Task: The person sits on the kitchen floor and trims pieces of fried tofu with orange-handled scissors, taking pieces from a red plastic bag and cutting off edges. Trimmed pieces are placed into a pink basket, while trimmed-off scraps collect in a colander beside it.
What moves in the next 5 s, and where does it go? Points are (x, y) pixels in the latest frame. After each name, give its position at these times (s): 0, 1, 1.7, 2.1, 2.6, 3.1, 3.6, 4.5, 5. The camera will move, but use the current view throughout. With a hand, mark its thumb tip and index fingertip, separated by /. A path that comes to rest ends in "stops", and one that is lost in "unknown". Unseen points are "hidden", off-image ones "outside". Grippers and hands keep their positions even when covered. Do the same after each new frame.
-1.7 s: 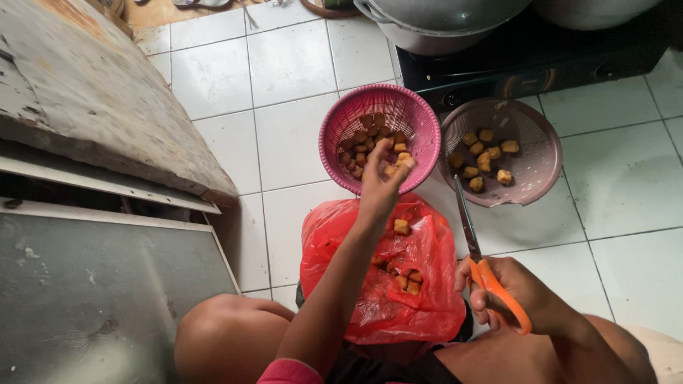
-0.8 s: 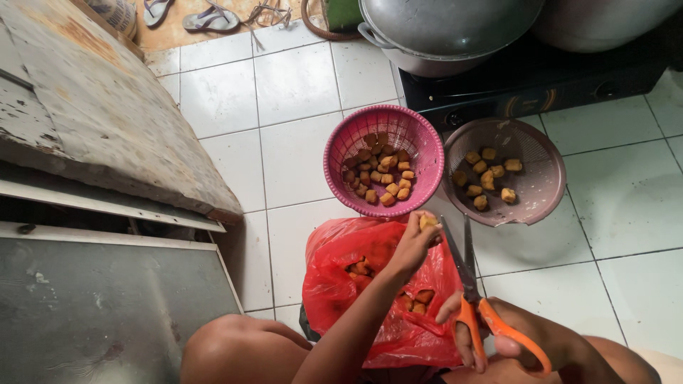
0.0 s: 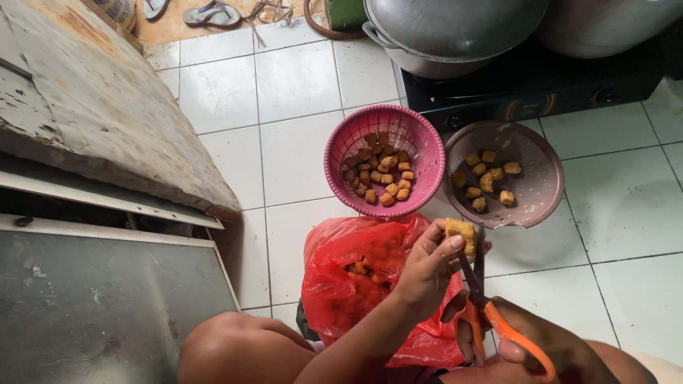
orange-handled scissors: (478, 299) (466, 282) (468, 282) (473, 284) (468, 303) (474, 280) (471, 285) (477, 276) (476, 278)
fried tofu piece: (460, 235) (388, 164) hidden hidden hidden hidden hidden hidden hidden
fried tofu piece: hidden hidden hidden (422, 213) (433, 221) (463, 246) (447, 247) (394, 154) hidden
left hand: (455, 236)/(460, 228) (414, 188)/(414, 188) (408, 287)/(392, 279) (415, 217)/(430, 206) (429, 226)/(430, 194) (471, 268)/(469, 235) (438, 242)/(438, 232) (413, 202)/(409, 197) (382, 276)/(371, 267)
right hand: (514, 344)/(453, 320) (460, 322)/(449, 307) (460, 317)/(452, 308) (465, 319)/(451, 308) (506, 354)/(442, 324) (465, 313)/(462, 302) (465, 322)/(455, 311) (462, 303)/(463, 289) (462, 305)/(463, 288)

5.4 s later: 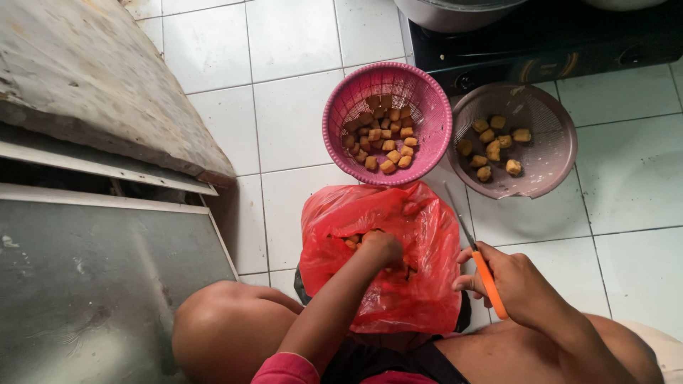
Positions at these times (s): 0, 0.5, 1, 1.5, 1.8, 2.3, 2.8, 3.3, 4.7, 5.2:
orange-handled scissors: (475, 250) (464, 259) (470, 263) (473, 244) (511, 238) (505, 240) (505, 237) (489, 241) (464, 273) (462, 264)
fried tofu piece: hidden (434, 174) (461, 200) (460, 208) hidden hidden hidden hidden hidden hidden
fried tofu piece: hidden hidden hidden hidden hidden hidden hidden (396, 205) (447, 225) (453, 220)
left hand: (403, 272)/(394, 261) (423, 171)/(444, 165) (450, 197)/(467, 197) (452, 207)/(466, 202) (387, 191)/(380, 183) (387, 251)/(370, 229) (386, 245)/(382, 238) (389, 184)/(396, 209) (442, 230)/(443, 228) (449, 230)/(444, 211)
right hand: (462, 265)/(461, 263) (472, 317)/(429, 266) (483, 319)/(439, 291) (457, 270)/(449, 255) (486, 262)/(475, 252) (479, 266)/(469, 253) (480, 262)/(470, 251) (470, 270)/(457, 259) (455, 319)/(452, 303) (447, 302)/(445, 290)

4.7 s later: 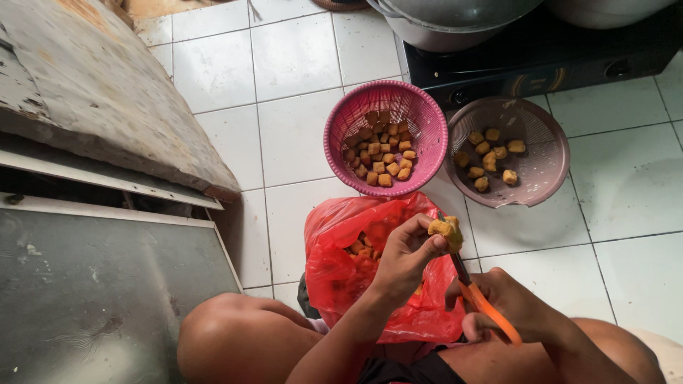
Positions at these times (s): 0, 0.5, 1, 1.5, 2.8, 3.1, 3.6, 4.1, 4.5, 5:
orange-handled scissors: (465, 281) (463, 272) (463, 262) (438, 315) (423, 298) (425, 296) (482, 202) (486, 107) (459, 155) (474, 271)
fried tofu piece: (446, 233) (452, 227) (437, 218) (499, 166) hidden hidden hidden hidden hidden hidden
left hand: (442, 237)/(442, 235) (448, 237)/(443, 218) (420, 228)/(430, 214) (483, 207)/(472, 189) (388, 276)/(386, 256) (392, 266)/(386, 258) (414, 255)/(406, 248) (421, 270)/(410, 260) (423, 275)/(413, 268) (429, 279)/(420, 275)
right hand: (458, 326)/(455, 311) (450, 309)/(447, 297) (455, 297)/(444, 286) (440, 369)/(435, 342) (421, 337)/(427, 316) (422, 333)/(428, 310) (454, 235)/(455, 215) (464, 124)/(473, 118) (447, 184)/(450, 164) (460, 300)/(456, 258)

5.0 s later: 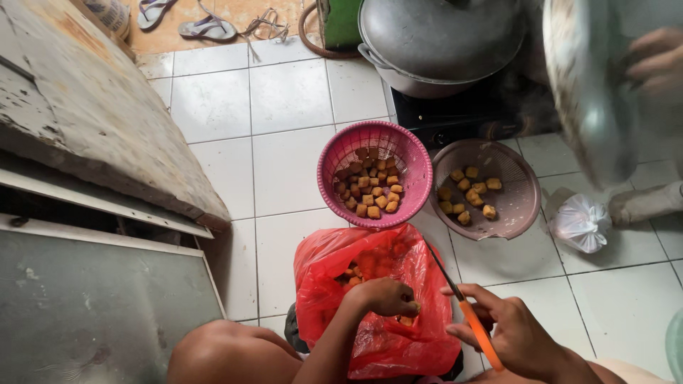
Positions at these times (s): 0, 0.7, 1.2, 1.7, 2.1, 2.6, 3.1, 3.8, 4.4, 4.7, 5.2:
orange-handled scissors: (462, 301) (446, 323) (464, 289) (444, 313) (457, 300) (454, 302) (461, 306) (475, 290) (465, 286) (466, 288) (457, 310)
fried tofu piece: hidden hidden (410, 250) (402, 237) (440, 261) (410, 216) (443, 253) hidden hidden hidden hidden
left hand: (418, 311)/(408, 307) (416, 312)/(405, 317) (408, 242)/(420, 244) (395, 228)/(416, 222) (430, 251)/(453, 257) (404, 216)/(408, 197) (439, 255)/(441, 219) (384, 281)/(373, 265) (398, 304)/(387, 286) (392, 302)/(384, 292) (402, 240)/(406, 228)
right hand: (449, 331)/(444, 288) (440, 357)/(433, 310) (449, 325)/(445, 293) (480, 359)/(423, 322) (475, 341)/(435, 315) (469, 373)/(423, 341) (471, 365)/(433, 333) (471, 327)/(449, 304) (469, 323)/(440, 300) (470, 323)/(443, 300) (465, 362)/(425, 328)

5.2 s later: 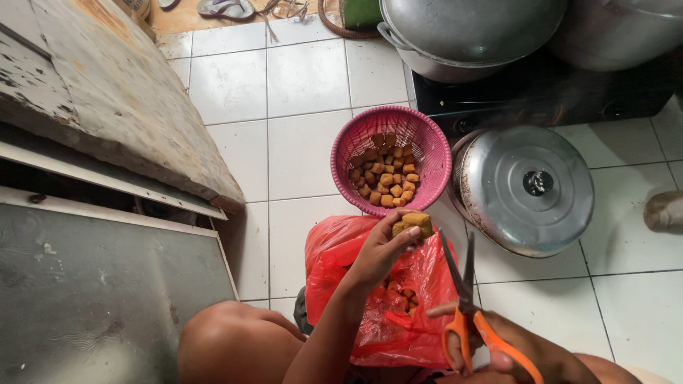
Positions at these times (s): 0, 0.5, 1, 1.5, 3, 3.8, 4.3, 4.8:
orange-handled scissors: (466, 305) (466, 320) (458, 296) (460, 291) (484, 274) (496, 278) (475, 289) (470, 310)
fried tofu piece: (413, 226) (428, 247) (434, 258) (438, 255) (425, 193) hidden hidden hidden
fried tofu piece: hidden hidden hidden hidden hidden hidden (424, 232) (432, 216)
left hand: (414, 231)/(419, 219) (432, 251)/(441, 247) (443, 267)/(449, 256) (428, 259)/(448, 247) (429, 190)/(422, 164) (377, 296)/(366, 272) (435, 232)/(433, 243) (422, 218)/(436, 211)
right hand: (471, 359)/(433, 321) (469, 370)/(433, 337) (448, 333)/(439, 305) (454, 326)/(444, 304) (482, 312)/(457, 295) (492, 323)/(460, 294) (467, 326)/(455, 301) (505, 366)/(435, 323)

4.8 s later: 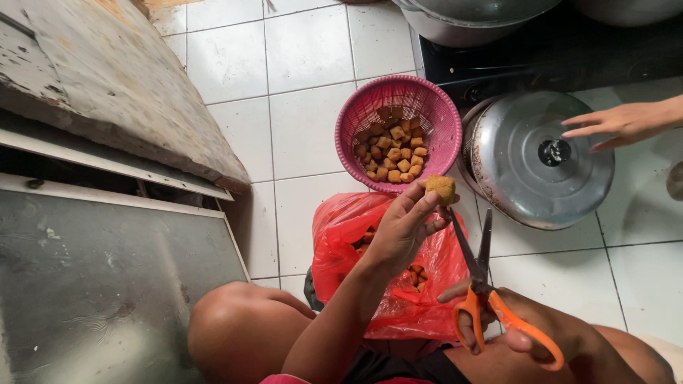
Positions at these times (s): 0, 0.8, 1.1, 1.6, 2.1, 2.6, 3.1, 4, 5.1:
orange-handled scissors: (480, 285) (498, 265) (507, 262) (494, 260) (485, 262) (477, 258) (471, 285) (493, 250) (474, 283)
fried tofu piece: (441, 191) (426, 178) hidden hidden hidden hidden hidden hidden hidden
fried tofu piece: hidden hidden hidden hidden hidden hidden (428, 196) (470, 266) (457, 230)
left hand: (431, 193)/(445, 185) (432, 192)/(427, 172) (397, 239)/(388, 237) (367, 222)/(365, 228) (394, 248)/(386, 229) (410, 268)/(405, 265) (416, 199)/(433, 189) (473, 225)/(478, 199) (450, 227)/(457, 222)
right hand: (516, 340)/(444, 298) (488, 309)/(466, 273) (494, 302)/(471, 269) (486, 299)/(463, 264) (472, 299)/(456, 266) (463, 295)/(451, 268) (508, 342)/(435, 293) (468, 275)/(466, 264) (467, 328)/(455, 294)

